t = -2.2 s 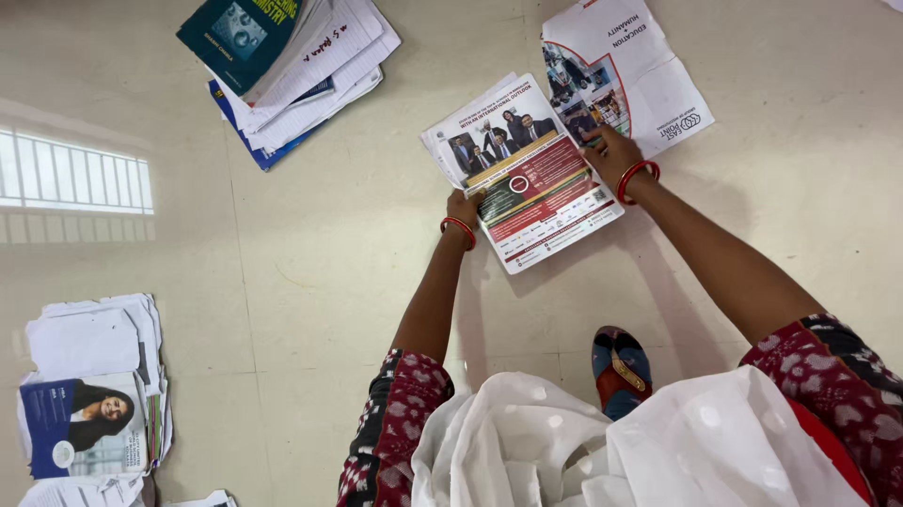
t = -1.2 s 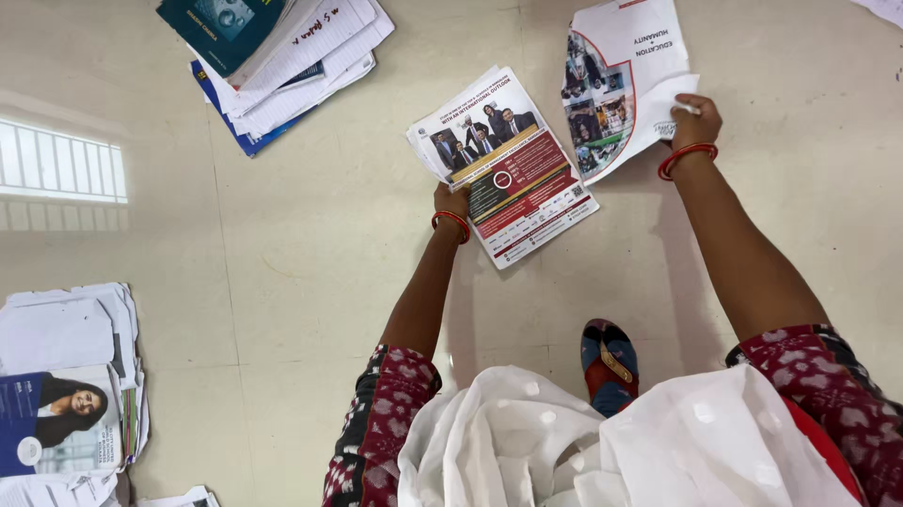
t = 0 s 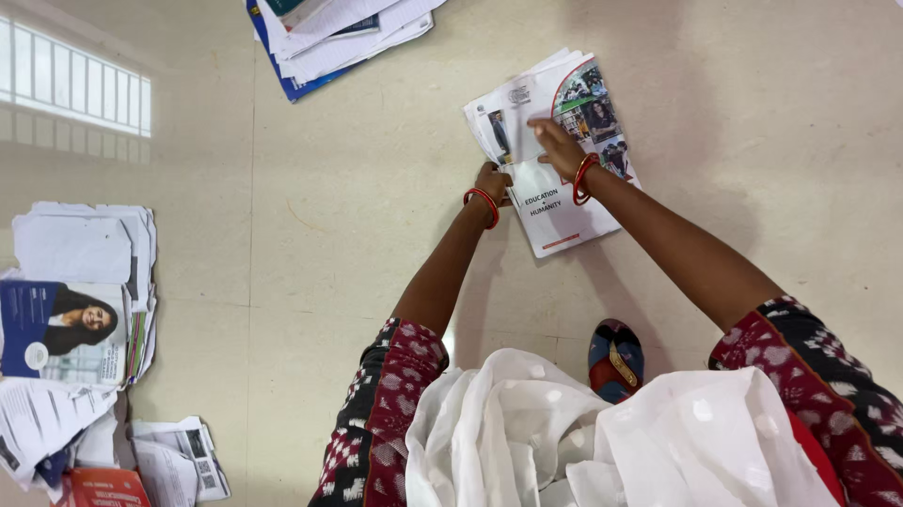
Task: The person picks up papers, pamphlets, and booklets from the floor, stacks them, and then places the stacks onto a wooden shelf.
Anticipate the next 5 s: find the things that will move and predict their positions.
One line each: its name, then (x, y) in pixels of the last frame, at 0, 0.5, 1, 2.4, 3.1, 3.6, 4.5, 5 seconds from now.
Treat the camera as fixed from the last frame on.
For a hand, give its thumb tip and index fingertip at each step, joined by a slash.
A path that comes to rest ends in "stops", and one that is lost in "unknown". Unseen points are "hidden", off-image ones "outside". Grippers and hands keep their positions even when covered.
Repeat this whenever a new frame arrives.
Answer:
stack of pamphlets with red printed cover: (536, 155) (538, 154) (593, 108) (554, 140) hidden hidden hidden hidden
white East Point brochure: (567, 155) (549, 154) (597, 104) (566, 166) hidden hidden hidden hidden
left hand: (511, 178)/(504, 164) (505, 180)/(500, 157) (531, 114)/(529, 102) (515, 165)/(514, 172) outside/(618, 426) unknown
right hand: (536, 132)/(529, 127) (584, 158)/(598, 128) (640, 128)/(653, 106) (609, 148)/(618, 138) unknown

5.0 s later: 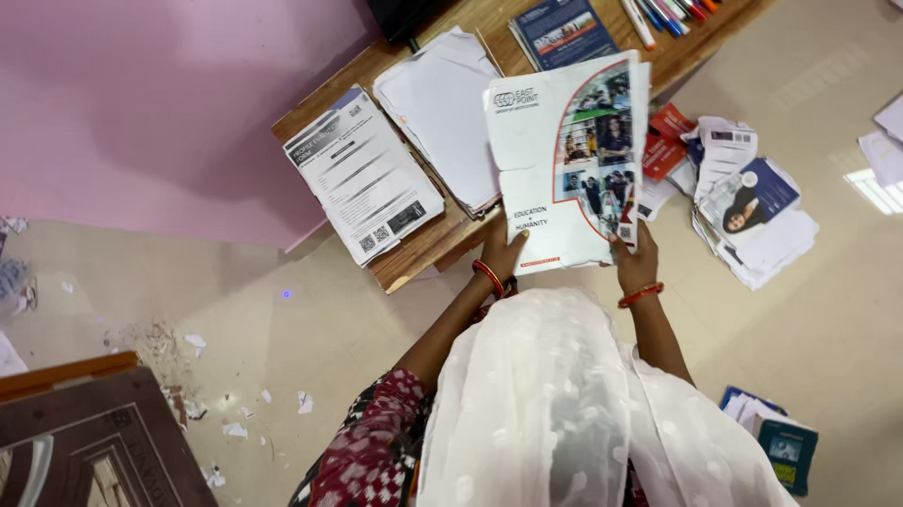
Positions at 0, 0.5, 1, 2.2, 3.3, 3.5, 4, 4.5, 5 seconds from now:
stack of pamphlets with red printed cover: (567, 163) (465, 104) (463, 110) (467, 114) (470, 112) (465, 107) (464, 103) (471, 109) (465, 104)
white East Point brochure: (564, 163) (464, 101) (461, 108) (467, 113) (468, 110) (464, 105) (465, 104) (473, 111) (465, 104)
left hand: (527, 233)/(523, 216) (468, 167)/(453, 156) (462, 177)/(434, 167) (415, 128)/(417, 143) (411, 133)/(391, 117) (411, 133)/(388, 116) (462, 135)/(436, 113) (493, 153)/(472, 134) (493, 154)/(470, 131)
right hand: (612, 234)/(621, 220) (536, 133)/(534, 120) (531, 136)/(535, 105) (520, 115)/(517, 99) (509, 97)/(511, 75) (506, 95)/(509, 72) (492, 117)/(486, 90) (494, 119)/(487, 91) (494, 136)/(486, 110)

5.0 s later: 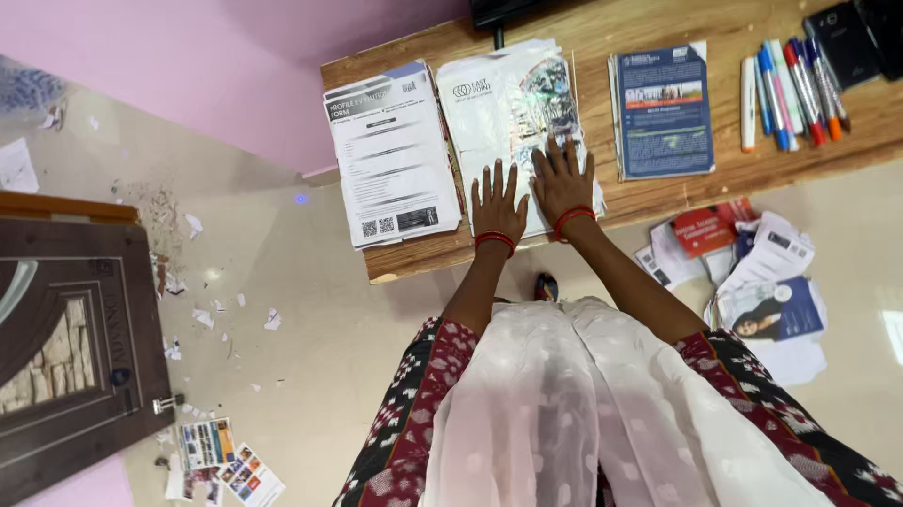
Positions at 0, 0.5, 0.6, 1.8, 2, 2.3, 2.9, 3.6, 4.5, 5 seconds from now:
stack of pamphlets with red printed cover: (516, 141) (509, 142) (509, 140) (538, 204) (538, 204) (538, 204) hidden hidden hidden hidden
white East Point brochure: (516, 141) (510, 142) (509, 140) (539, 201) (539, 201) (539, 201) hidden hidden hidden hidden
left hand: (527, 195)/(514, 162) (526, 216)/(515, 175) (526, 213)/(515, 172) (534, 222)/(530, 198) (570, 305)/(570, 284) (556, 471)/(569, 458) outside outside outside outside
right hand: (536, 177)/(539, 146) (535, 190)/(541, 167) (538, 194)/(546, 178) outside outside outside outside outside outside outside

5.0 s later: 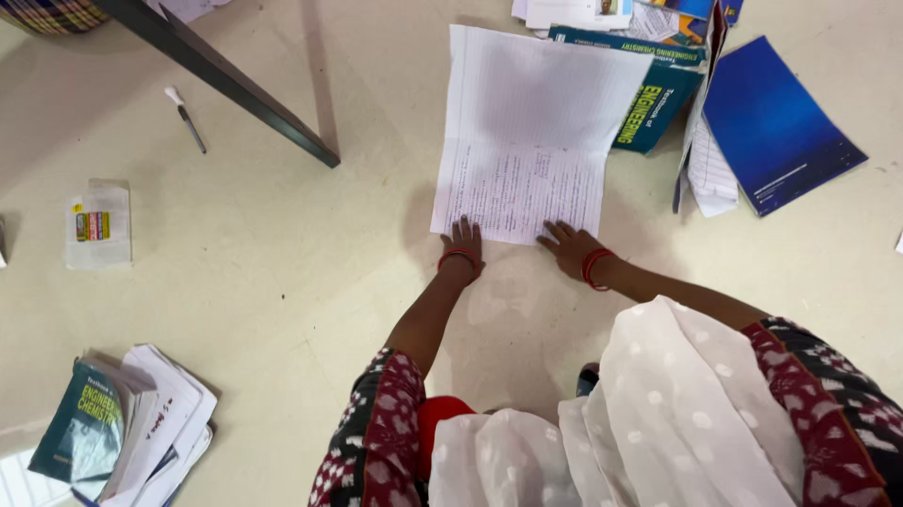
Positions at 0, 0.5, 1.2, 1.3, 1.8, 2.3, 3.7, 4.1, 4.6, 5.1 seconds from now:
folded lined sheet with handwriting: (529, 138) (454, 279) (486, 242) (497, 238) (503, 240) (506, 228) (549, 225) (616, 246) (623, 249) (623, 249)
white sheet with printed table: (710, 172) (710, 172) (710, 172) (710, 172) (710, 172) (710, 172) (710, 172) (710, 172) (709, 147) (703, 148)
Global MBA UK brochure: (698, 113) (698, 113) (698, 113) (698, 113) (698, 113) (698, 113) (698, 113) (698, 113) (698, 113) (698, 139)
left hand: (483, 263)/(473, 224) (474, 260)/(471, 230) (395, 217)/(405, 234) (403, 202)/(437, 205) (469, 241)/(436, 235) (452, 208)/(454, 203) (518, 273)/(507, 231) (590, 264)/(581, 228) (587, 265)/(588, 235) (664, 212)/(679, 195)
right hand: (561, 257)/(541, 234) (543, 265)/(534, 248) (544, 275)/(543, 239) (541, 256)/(546, 234) (556, 254)/(561, 228) (535, 238)/(538, 243) (611, 271)/(620, 247) (680, 310)/(677, 298) (698, 190)/(709, 181) (702, 187)/(703, 182)

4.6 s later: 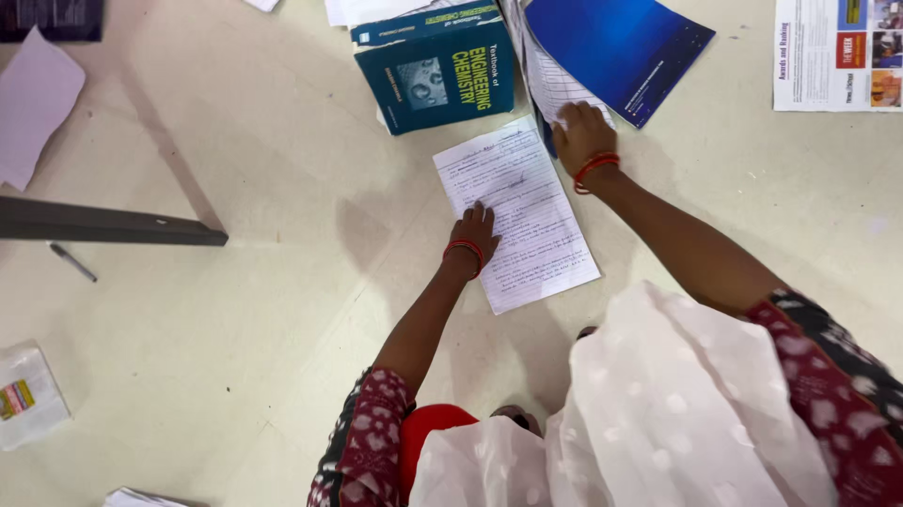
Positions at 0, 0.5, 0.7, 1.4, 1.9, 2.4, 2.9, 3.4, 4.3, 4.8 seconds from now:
folded lined sheet with handwriting: (516, 214) (516, 214) (516, 214) (516, 214) (516, 214) (516, 214) (516, 214) (518, 213) (478, 139) (478, 139)
white sheet with printed table: (557, 82) (555, 84) (579, 96) (532, 186) (508, 222) (517, 215) (515, 219) (521, 207) stops
blue booklet: (618, 45) (618, 45) (618, 45) (618, 45) (618, 45) (618, 45) (618, 45) (618, 45) (623, 43) (624, 17)
Global MBA UK brochure: (525, 70) (534, 81) (530, 69) (542, 99) stops
left hand: (498, 238)/(488, 208) (538, 163)/(544, 141) (539, 116)/(555, 128) (477, 185)/(487, 176) (467, 233)/(446, 229) (512, 237)/(501, 198) (488, 215)/(453, 198) (480, 208)/(468, 205) (504, 201)/(508, 186) (593, 92)/(573, 83)
right hand: (559, 130)/(566, 117) (565, 124)/(566, 117) (576, 138)/(577, 153) (571, 237)/(553, 242) (580, 234)/(544, 238) (578, 239)/(544, 242) (564, 235)/(569, 200) (561, 241)/(572, 198) (615, 124)/(629, 100) (607, 106)/(615, 85)

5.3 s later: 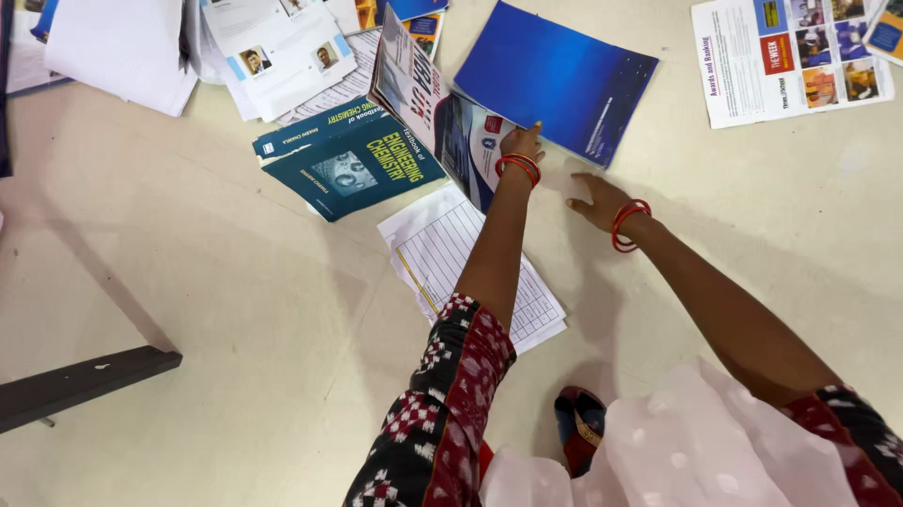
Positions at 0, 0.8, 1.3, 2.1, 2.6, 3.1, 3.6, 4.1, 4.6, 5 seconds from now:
blue booklet: (556, 82) (500, 359) (433, 421) (447, 308) (439, 314) (434, 357) stops
Global MBA UK brochure: (444, 113) (444, 113) (444, 113) (444, 113) (444, 113) (482, 165) (491, 209) (521, 228) (516, 256) (481, 277)
left hand: (541, 122)/(537, 132) (528, 201)/(540, 194) (353, 232)/(370, 243) (402, 254)/(382, 232) (421, 265)/(392, 230) (465, 236)/(456, 221) (466, 197)/(461, 190) (462, 218)/(460, 201) (446, 252)/(445, 232) (437, 274)/(421, 270)
right hand: (570, 201)/(576, 175) (577, 219)/(572, 175) (515, 280)/(501, 269) (525, 275)/(529, 257) (528, 292)/(518, 255) (495, 215)/(477, 196) (521, 211)/(514, 173) (592, 237)/(593, 218) (594, 213)/(568, 202) (557, 279)/(549, 245)

